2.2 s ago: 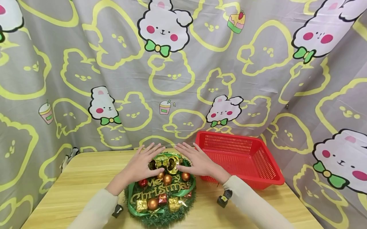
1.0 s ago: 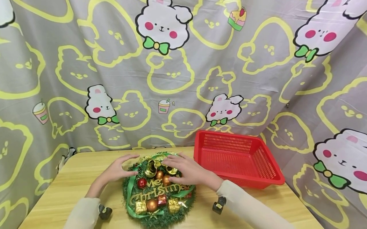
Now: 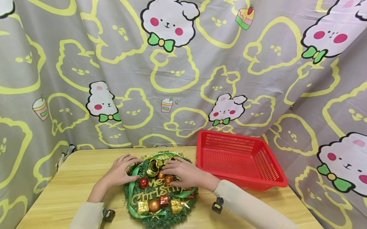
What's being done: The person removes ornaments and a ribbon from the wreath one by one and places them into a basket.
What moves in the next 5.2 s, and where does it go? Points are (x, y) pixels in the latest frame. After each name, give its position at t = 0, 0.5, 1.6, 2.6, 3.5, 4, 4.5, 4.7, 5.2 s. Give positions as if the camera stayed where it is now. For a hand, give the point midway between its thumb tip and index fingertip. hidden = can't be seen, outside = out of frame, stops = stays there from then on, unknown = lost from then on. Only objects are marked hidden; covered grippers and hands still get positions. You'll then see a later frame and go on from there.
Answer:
small copper ball ornament: (169, 180) (168, 181) (168, 181) (169, 173) (189, 147) (203, 134) (213, 132) (215, 132) (214, 138)
right hand: (165, 181) (165, 183) (166, 184) (167, 175) (187, 149) (202, 137) (212, 134) (214, 134) (213, 141)

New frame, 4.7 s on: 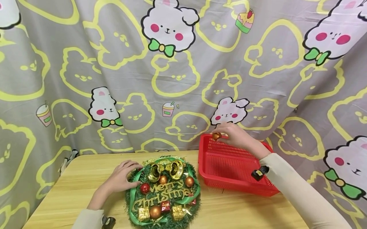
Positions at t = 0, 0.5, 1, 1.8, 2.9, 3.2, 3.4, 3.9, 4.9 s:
small copper ball ornament: (216, 135) (215, 142) (216, 146) (212, 150) (211, 153) (207, 152) stops
right hand: (215, 138) (215, 145) (214, 148) (211, 153) (212, 155) (212, 152) (212, 151) (209, 145) (179, 163)

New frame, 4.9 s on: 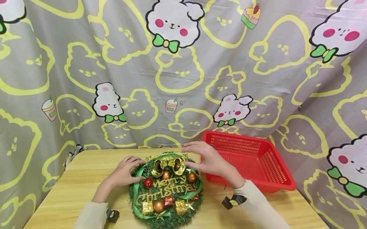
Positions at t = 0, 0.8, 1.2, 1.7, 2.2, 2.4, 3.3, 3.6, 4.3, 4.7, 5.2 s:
copper ball ornament: (159, 206) (159, 206) (159, 206) (159, 206) (159, 206) (159, 206) (167, 187) (174, 175) (193, 152) (204, 145) (217, 136)
right hand: (182, 160) (160, 195) (158, 203) (157, 207) (156, 210) (156, 209) (165, 190) (173, 178) (192, 156) (204, 149) (218, 138)

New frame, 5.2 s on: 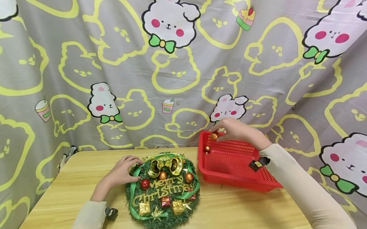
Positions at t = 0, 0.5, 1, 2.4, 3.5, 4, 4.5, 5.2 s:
copper ball ornament: (214, 136) (219, 135) (218, 139) (217, 147) (214, 152) stops
right hand: (215, 138) (219, 137) (218, 141) (217, 149) (216, 152) (216, 149) (212, 141) (194, 154)

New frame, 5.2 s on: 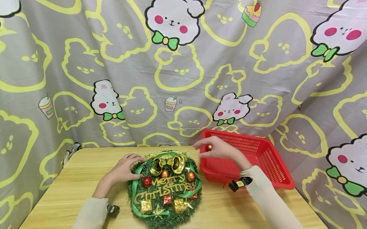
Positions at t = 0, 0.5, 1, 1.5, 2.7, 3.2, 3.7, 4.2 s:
copper ball ornament: (191, 176) (191, 176) (191, 176) (191, 176) (191, 177) (190, 176) (189, 173) (187, 169)
right hand: (196, 154) (188, 170) (187, 176) (189, 179) (190, 180) (189, 179) (187, 176) (186, 172)

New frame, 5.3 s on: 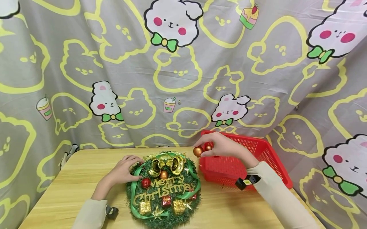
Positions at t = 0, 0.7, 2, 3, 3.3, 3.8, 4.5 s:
copper ball ornament: (198, 151) (207, 144) (211, 146) (211, 151) (211, 152) (211, 154) (211, 156)
right hand: (198, 154) (207, 145) (211, 147) (212, 152) stops

